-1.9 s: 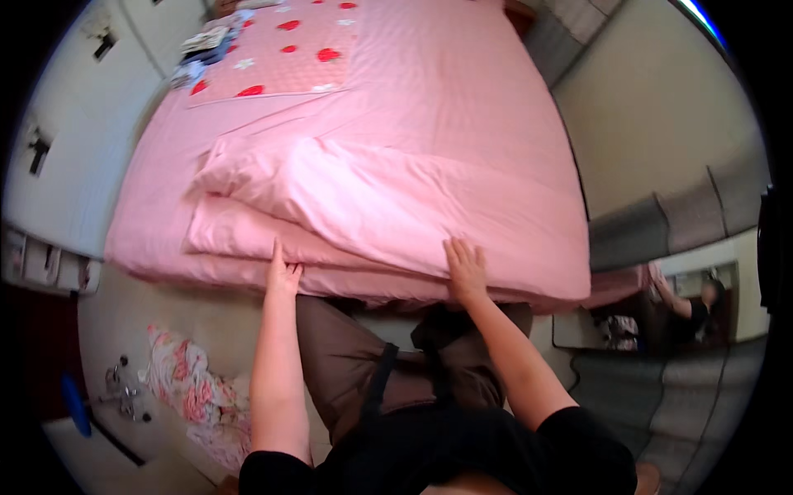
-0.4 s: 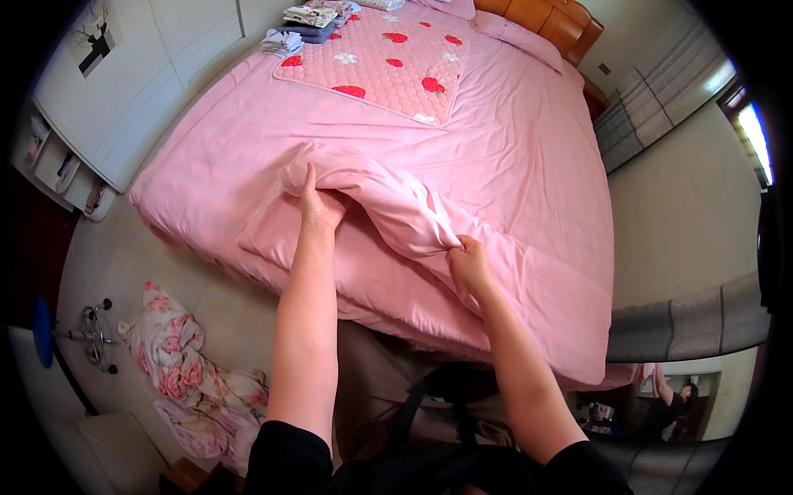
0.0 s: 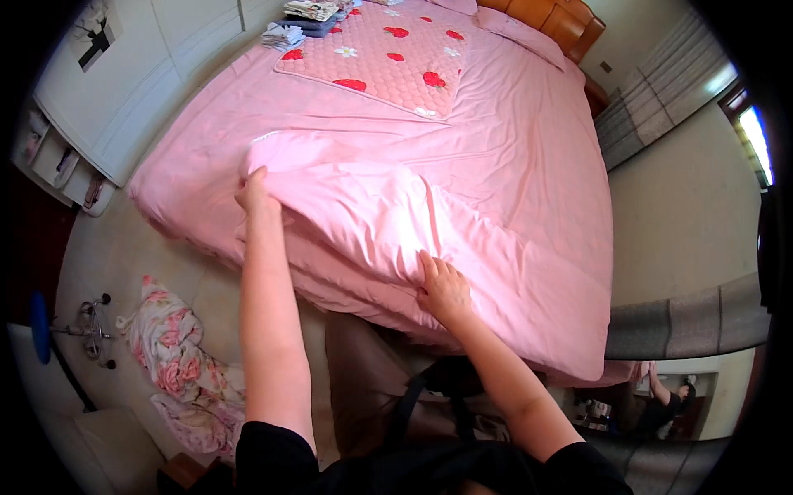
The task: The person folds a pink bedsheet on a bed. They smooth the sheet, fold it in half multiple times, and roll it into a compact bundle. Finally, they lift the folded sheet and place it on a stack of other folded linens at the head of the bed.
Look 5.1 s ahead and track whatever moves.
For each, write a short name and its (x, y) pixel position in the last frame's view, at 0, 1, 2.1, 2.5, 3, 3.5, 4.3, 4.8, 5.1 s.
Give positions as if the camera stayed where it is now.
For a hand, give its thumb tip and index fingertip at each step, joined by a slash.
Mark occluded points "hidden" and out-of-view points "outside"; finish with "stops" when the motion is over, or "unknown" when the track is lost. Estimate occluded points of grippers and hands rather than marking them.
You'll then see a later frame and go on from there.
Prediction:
pink folded bedsheet: (428, 241) (420, 248) (413, 252) (427, 256) (429, 266) (420, 254) stops
left hand: (269, 165)/(261, 166) (262, 210)/(258, 211) (305, 248)/(286, 220) (366, 187)/(355, 166) (322, 179)/(313, 159) (325, 174)/(316, 153) (343, 234)/(334, 206) (279, 217)/(270, 194) (284, 196)/(272, 172)
right hand: (419, 293)/(426, 248) (422, 291)/(421, 285) (351, 222)/(368, 190) (361, 223)/(374, 195) (471, 244)/(487, 228) (370, 195)/(388, 173) (360, 271)/(371, 233) (364, 282)/(377, 244) (361, 280)/(377, 243)

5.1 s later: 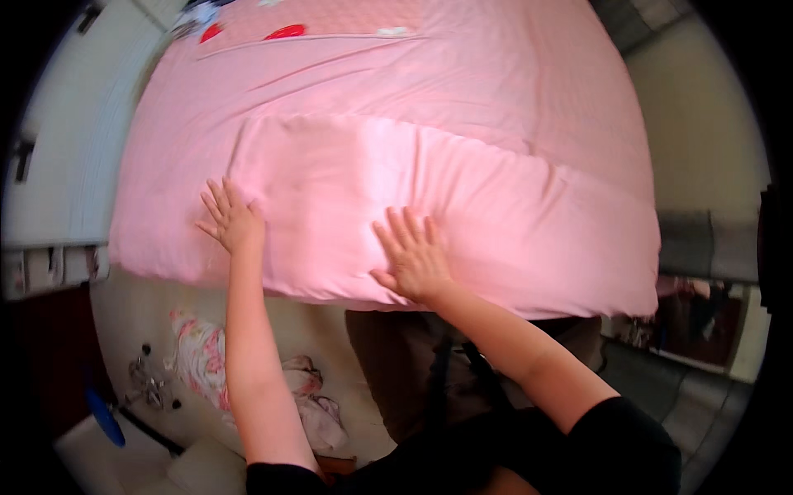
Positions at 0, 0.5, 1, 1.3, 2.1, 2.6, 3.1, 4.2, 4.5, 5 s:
pink folded bedsheet: (440, 217) (475, 223) (496, 230) (520, 237) (525, 240) (553, 245) (551, 245) (576, 255) (571, 248) (558, 237)
left hand: (254, 199)/(229, 179) (388, 222)/(366, 189) (379, 219)/(363, 184) (473, 255)/(466, 221) (479, 180)/(463, 152) (458, 180)/(450, 150) (461, 181)/(453, 151) (538, 261)/(538, 233) (537, 261)/(541, 233) (561, 219)/(556, 186)
right hand: (374, 271)/(379, 220) (483, 184)/(503, 156) (547, 186)/(562, 164) (522, 271)/(538, 240) (576, 206)/(587, 190) (607, 209)/(618, 197) (630, 230)/(641, 220) (617, 273)/(629, 261) (622, 276)/(634, 267) (595, 216)/(608, 197)

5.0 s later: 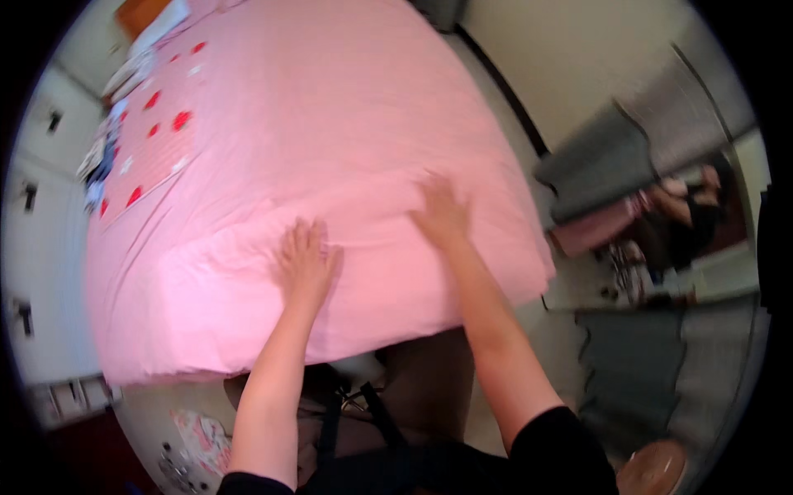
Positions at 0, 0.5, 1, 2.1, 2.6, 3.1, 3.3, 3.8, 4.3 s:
pink folded bedsheet: (353, 266) (305, 277) (245, 290) (220, 302) (221, 305) (259, 291) (255, 294) (317, 275) (357, 262)
left hand: (338, 249)/(317, 221) (264, 239)/(252, 219) (201, 266)/(184, 254) (151, 295)/(139, 289) (167, 342)/(153, 334) (165, 327)/(147, 316) (222, 322)/(202, 298) (264, 333)/(244, 306) (333, 330)/(318, 292)
right hand: (412, 214)/(425, 182) (453, 196)/(469, 172) (213, 269)/(214, 240) (191, 286)/(185, 259) (202, 365)/(184, 337) (196, 357)/(187, 326) (252, 304)/(252, 264) (412, 275)/(434, 249) (523, 273)/(540, 278)

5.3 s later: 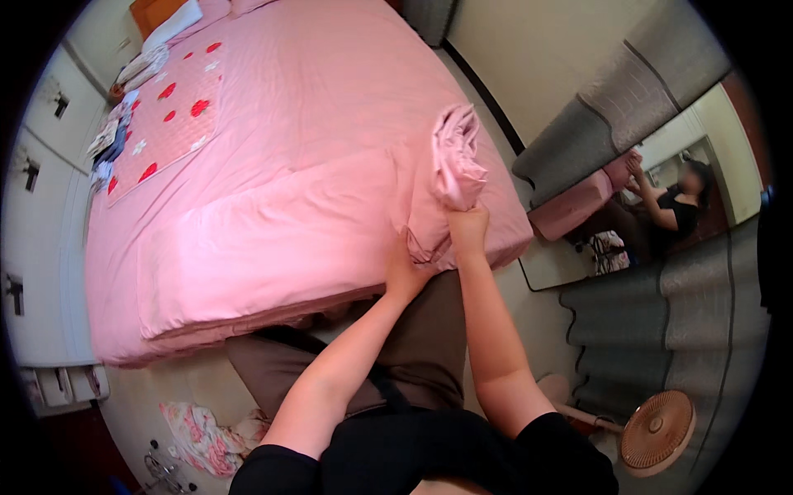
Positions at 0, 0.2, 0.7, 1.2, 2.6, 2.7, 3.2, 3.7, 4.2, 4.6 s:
pink folded bedsheet: (335, 223) (286, 241) (271, 248) (271, 248) (276, 251) (276, 251) (282, 243) (292, 235) (300, 233) (286, 242)
left hand: (434, 265)/(402, 225) (405, 266)/(390, 240) (311, 239)/(319, 236) (322, 258)/(313, 242) (331, 295)/(323, 274) (330, 294)/(322, 274) (339, 253)/(316, 229) (361, 201)/(355, 178) (358, 187)/(361, 169) (345, 185)/(337, 165)
right hand: (445, 206)/(450, 192) (368, 235)/(361, 213) (333, 258)/(327, 243) (383, 269)/(367, 240) (295, 216)/(301, 190) (294, 216)/(301, 191) (306, 195)/(305, 174) (345, 214)/(360, 186) (346, 225)/(358, 199) (353, 194)/(361, 170)

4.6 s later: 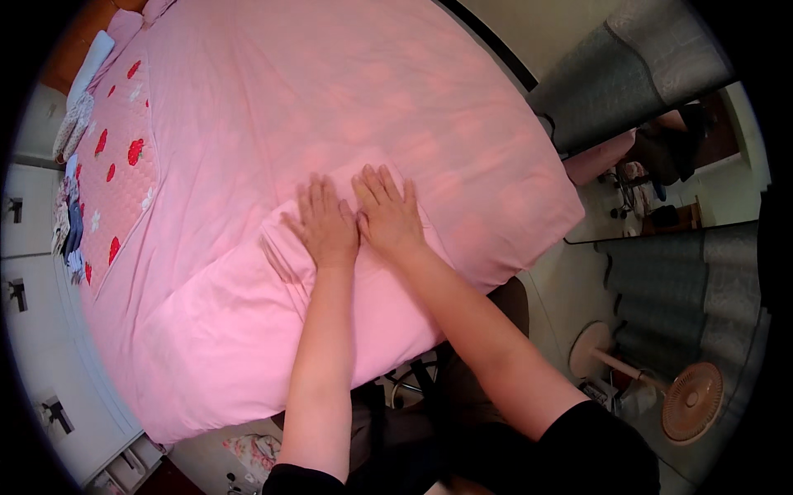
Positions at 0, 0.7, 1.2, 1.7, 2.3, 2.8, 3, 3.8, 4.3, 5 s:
left hand: (343, 205)/(323, 180) (332, 231)/(300, 208) (383, 297)/(355, 267) (370, 320)/(343, 290) (367, 326)/(344, 295) (363, 326)/(343, 296) (361, 322)/(340, 292) (356, 327)/(333, 298) (363, 332)/(343, 302) (360, 332)/(340, 302)
right hand: (357, 216)/(358, 179) (352, 211)/(366, 170) (394, 289)/(399, 244) (408, 295)/(413, 257) (421, 305)/(417, 273) (426, 308)/(425, 277) (425, 297)/(435, 260) (350, 301)/(345, 251) (285, 264)/(278, 227) (307, 213)/(309, 168)

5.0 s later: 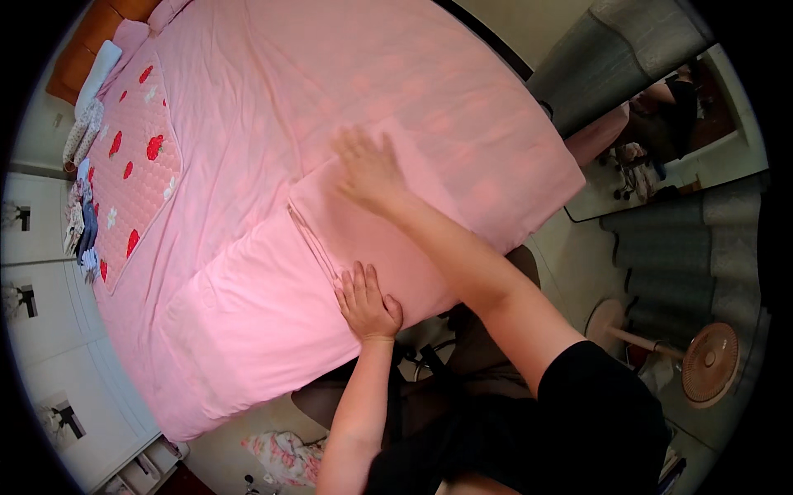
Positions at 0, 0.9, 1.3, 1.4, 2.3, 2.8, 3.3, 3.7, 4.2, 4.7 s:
pink folded bedsheet: (316, 272) (324, 274) (322, 270) (324, 272) (353, 260) (336, 277) (318, 290) (315, 285) (312, 291) (311, 302)
left hand: (387, 295)/(368, 265) (382, 292)/(366, 262) (378, 285)/(360, 258) (378, 283)/(360, 256) (474, 236)/(448, 212) (299, 280)/(264, 274) (274, 320)/(248, 316) (251, 380)/(254, 384) (227, 389)/(232, 371) (215, 397)/(217, 373)
right hand: (338, 182)/(339, 141) (437, 164)/(448, 149) (438, 250)/(443, 224) (439, 249)/(443, 227) (529, 199)/(526, 189) (383, 259)/(381, 210) (347, 277)/(346, 237) (285, 348)/(265, 314) (285, 345)/(268, 311) (260, 334)/(256, 303)

